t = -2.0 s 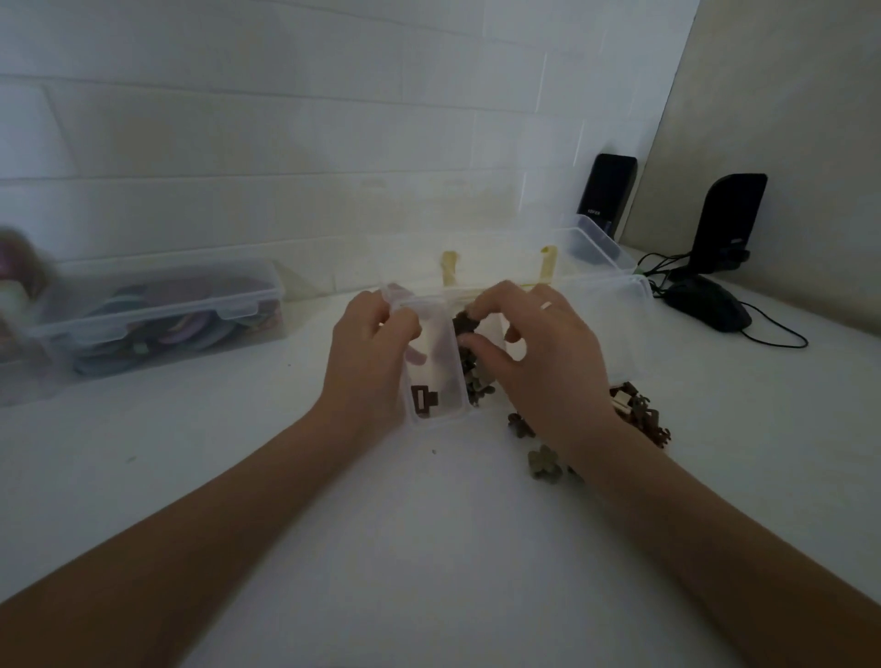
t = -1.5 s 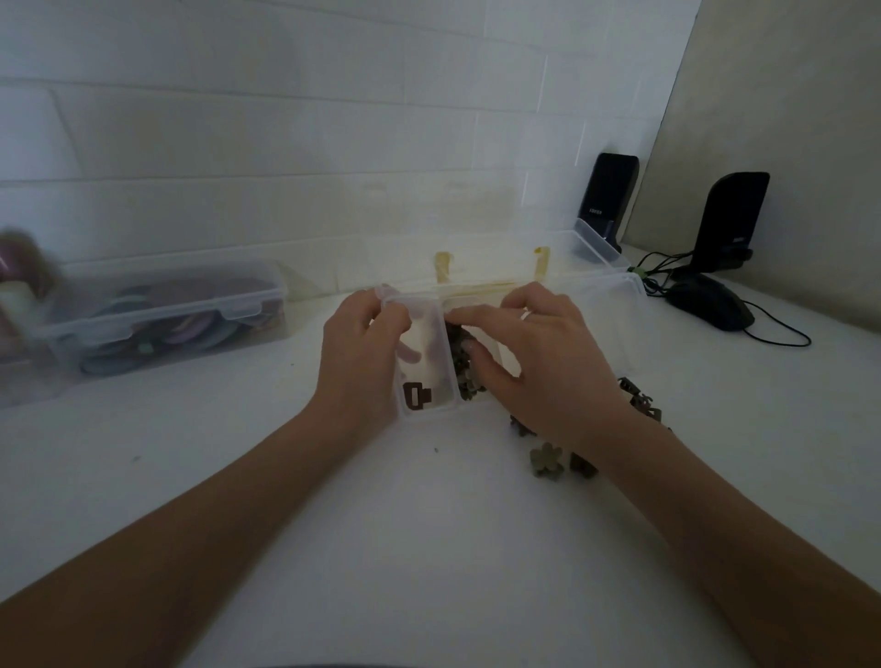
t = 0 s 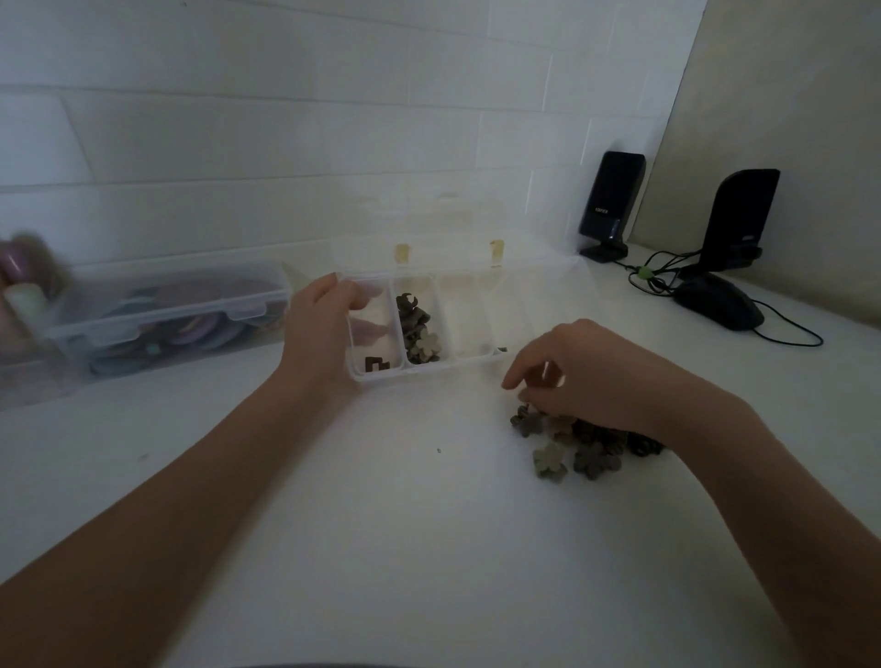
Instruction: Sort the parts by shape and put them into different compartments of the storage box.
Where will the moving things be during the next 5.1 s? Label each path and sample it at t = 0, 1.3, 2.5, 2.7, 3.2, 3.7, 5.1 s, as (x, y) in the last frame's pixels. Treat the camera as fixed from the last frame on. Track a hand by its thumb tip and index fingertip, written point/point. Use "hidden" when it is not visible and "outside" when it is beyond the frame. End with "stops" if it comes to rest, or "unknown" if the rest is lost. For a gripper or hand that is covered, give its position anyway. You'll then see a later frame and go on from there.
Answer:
clear compartment storage box with yellow handle: (461, 310) (472, 317) (475, 319) (498, 331) (506, 330) (494, 333) (468, 321)
dark flower hair clip: (409, 309) (408, 310) (425, 316) (451, 328) hidden hidden hidden
small tan hair clip: (534, 387) (495, 321) hidden hidden hidden hidden (492, 352)
small grey-brown flower hair clip: (527, 420) (527, 420) (472, 340) (468, 334) (463, 323) (457, 334) (431, 321)
pile of assorted small hair clips: (592, 445) (592, 445) (592, 445) (592, 445) (592, 445) (592, 445) (504, 474)
left hand: (370, 294)/(379, 294) (359, 320)/(378, 301) (380, 310)/(394, 312) (409, 322)/(422, 319) (423, 317)/(419, 326) (403, 310)/(413, 319) (378, 303)/(390, 305)
right hand: (522, 389)/(498, 385) (550, 355)/(499, 344) (464, 345)/(455, 333) (467, 337)/(458, 319) (478, 315)/(475, 309) (527, 306)/(510, 319) (456, 406)/(447, 382)

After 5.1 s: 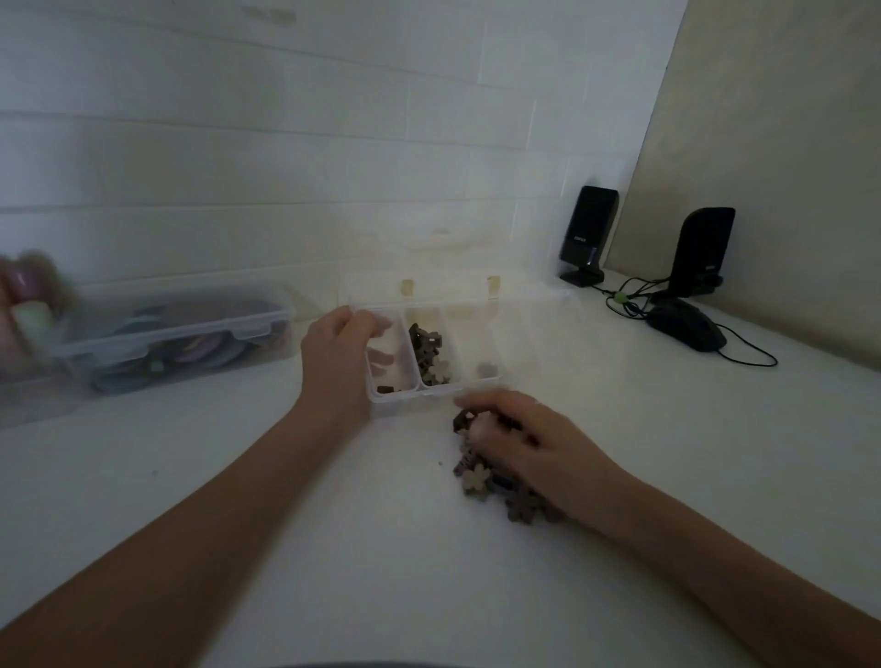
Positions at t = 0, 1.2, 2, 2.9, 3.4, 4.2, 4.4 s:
brown square hair clip: (467, 420) (448, 382) (394, 386) stops
pale pink flower hair clip: (554, 440) (554, 440) (554, 440) (446, 371) (442, 377) (452, 369) (451, 373)
left hand: (382, 324)/(392, 326) (399, 315)/(400, 320) (398, 309)/(408, 319) (403, 314)/(409, 324) stops
right hand: (460, 420)/(448, 399) (460, 388)/(462, 375) (472, 426)/(437, 407) (459, 360)/(455, 363) (493, 383)/(450, 371) (492, 382)/(458, 334) (492, 395)/(459, 390)

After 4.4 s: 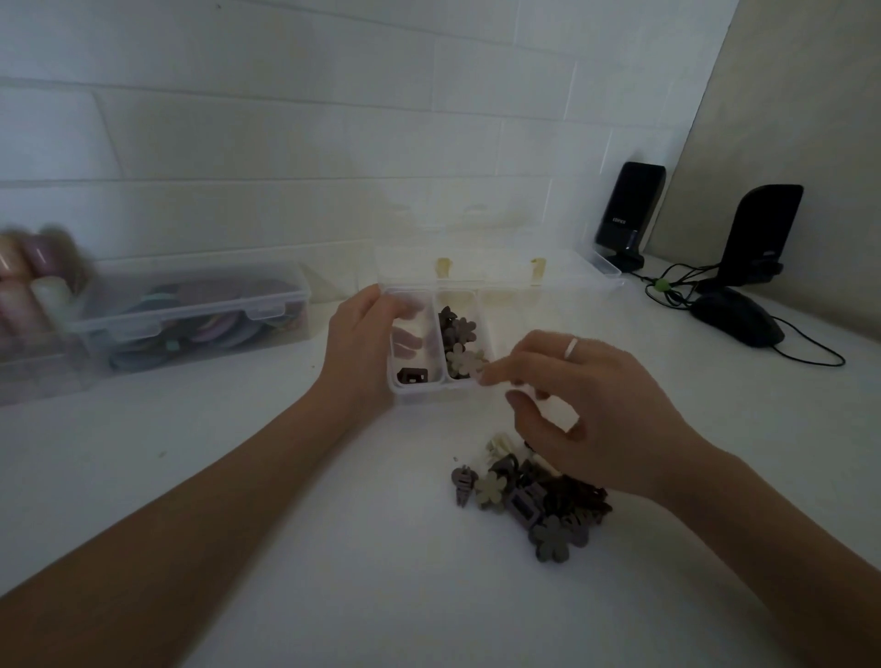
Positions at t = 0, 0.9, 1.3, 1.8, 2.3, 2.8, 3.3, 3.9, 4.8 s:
small grey-brown flower hair clip: (463, 331) (458, 330) (444, 334) (443, 337) (449, 340) stops
brown square hair clip: (412, 375) (406, 375) (392, 376) (390, 379) (397, 381) stops
pale pink flower hair clip: (471, 362) (469, 365) (448, 372) (443, 376) hidden hidden hidden hidden hidden
small cream hair clip: (501, 446) (506, 384) (539, 341) (547, 338) (519, 356) (492, 373) (487, 347) (489, 372) (488, 361)
left hand: (417, 301)/(424, 306) (414, 305)/(421, 306) (384, 321)/(410, 302) (384, 328)/(411, 304) stops
right hand: (514, 389)/(478, 381) (509, 389)/(508, 378) (544, 352)/(546, 338) (551, 346)/(541, 334) (521, 398)/(482, 367) (517, 363)/(495, 355) (507, 395)/(496, 369) (507, 396)/(503, 398) (500, 393)/(496, 369)

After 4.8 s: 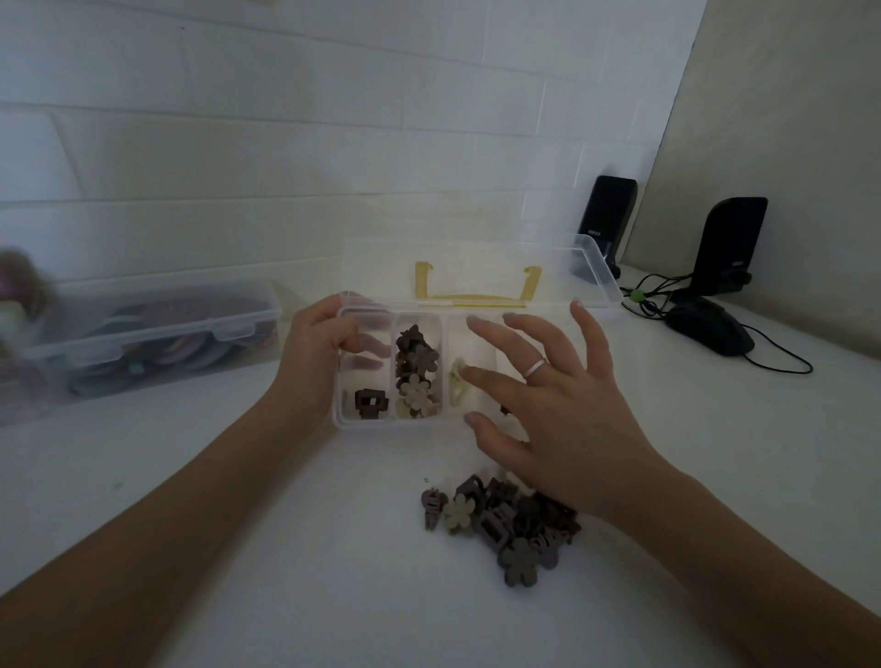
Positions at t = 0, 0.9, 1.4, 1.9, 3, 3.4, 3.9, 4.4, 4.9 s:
small cream hair clip: (458, 379) (464, 393) (463, 394) (463, 394) (461, 382) (464, 384) (467, 387) stops
cream rectangular hair clip: hidden hidden (524, 472) (512, 437) (483, 428) (416, 349) (374, 379) stops
dark brown square hair clip: hidden hidden hidden (487, 491) (487, 491) (487, 491) (487, 491) (483, 493) (445, 432)
left hand: (359, 349)/(385, 326) (359, 347)/(392, 326) (362, 347)/(392, 325) (361, 348)/(391, 326) (364, 333)/(380, 325) (386, 323)/(394, 325) (379, 328)/(393, 324) (375, 332)/(390, 326) (379, 338)/(394, 326)
right hand: (470, 411)/(468, 386) (513, 434)/(498, 454) (506, 476)/(468, 464) (475, 457)/(489, 447) (505, 461)/(490, 437) (412, 354)/(416, 341) (468, 400)/(453, 396) (471, 504)/(462, 483) (451, 440)/(436, 415)

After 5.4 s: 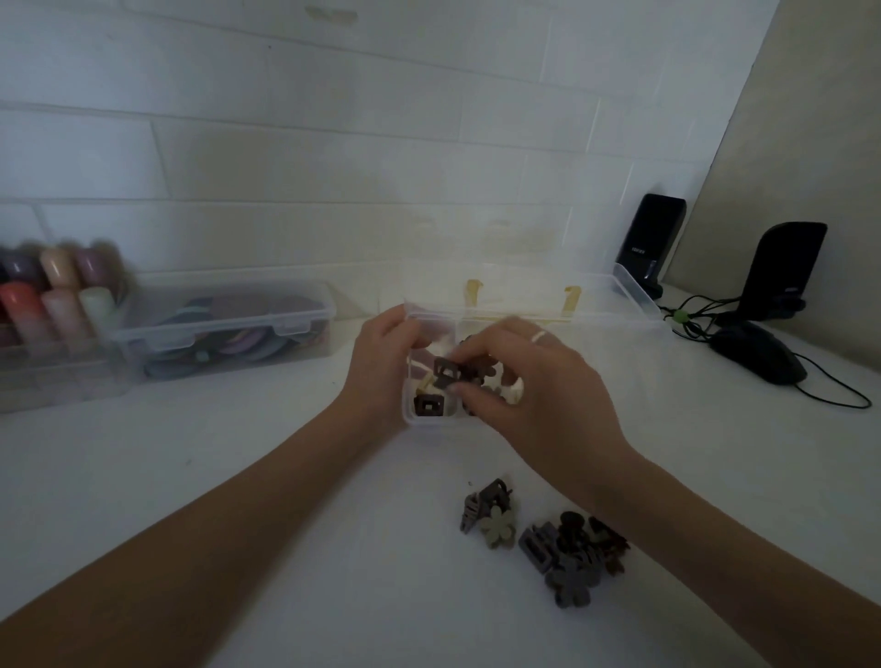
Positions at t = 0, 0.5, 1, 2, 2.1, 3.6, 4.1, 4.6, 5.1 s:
small grey-brown flower hair clip: (481, 363) (480, 363) (480, 363) (486, 366) (485, 366) (455, 363) stops
brown square hair clip: (429, 405) (427, 403) (426, 403) (432, 407) (431, 406) (405, 394) stops
dark brown square hair clip: (450, 372) (422, 380) (422, 380) (429, 382) (428, 381) (406, 370) stops
grey loop-shaped hair clip: (494, 494) (494, 494) (496, 468) (524, 405) (520, 403) (486, 401) stops
small mauve hair clip: (471, 511) (471, 511) (471, 511) (471, 511) (471, 511) (565, 357) (578, 354) hidden hidden
left hand: (436, 335)/(444, 323) (431, 328)/(446, 332) (431, 331)/(447, 335) (438, 334)/(458, 337) (438, 334)/(452, 336) (399, 352)/(425, 323) stops
right hand: (450, 384)/(450, 361) (497, 460)/(469, 451) (505, 472)/(484, 453) (520, 423)/(522, 407) (511, 494)/(485, 459) (576, 371)/(567, 365) (585, 361)/(578, 355) (583, 377)/(552, 369) (589, 407)/(523, 397)

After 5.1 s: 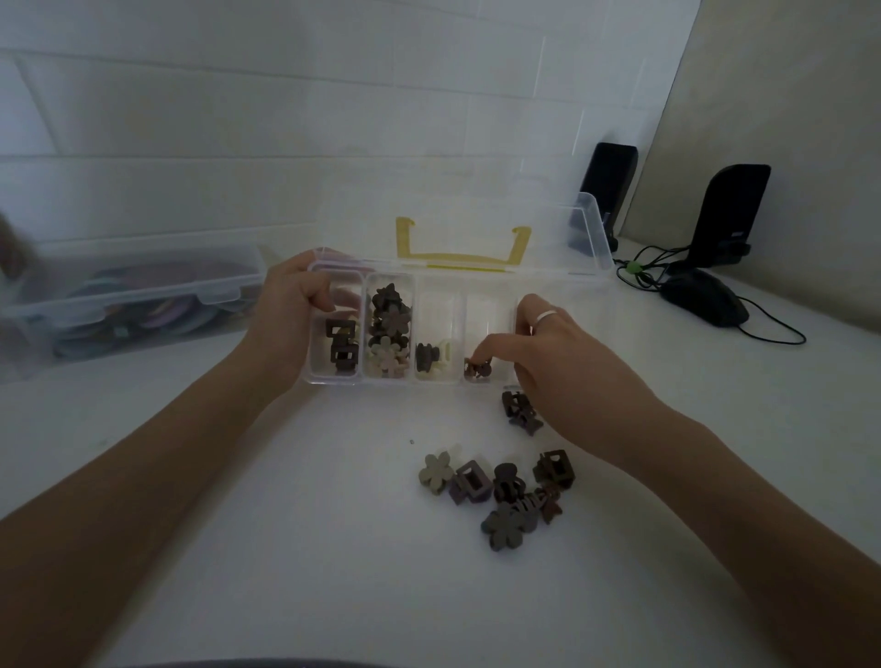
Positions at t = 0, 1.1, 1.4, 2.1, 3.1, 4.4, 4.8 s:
small tan hair clip: (476, 368) (485, 365) (485, 369) (487, 371) (484, 369) (481, 350) hidden
dark square hair clip: (515, 404) (515, 404) (515, 404) (515, 404) (515, 404) (486, 387) (361, 321)
left hand: (330, 312)/(356, 280) (338, 316)/(362, 281) (338, 316)/(364, 282) (340, 312)/(364, 281) (339, 312)/(361, 282) (338, 297)/(358, 277) (357, 273)/(378, 280)
right hand: (533, 358)/(467, 352) (555, 353)/(496, 344) (553, 347)/(493, 351) (560, 357)/(482, 347) (535, 309)/(527, 274) (470, 403)/(460, 381) (385, 326)/(378, 308)

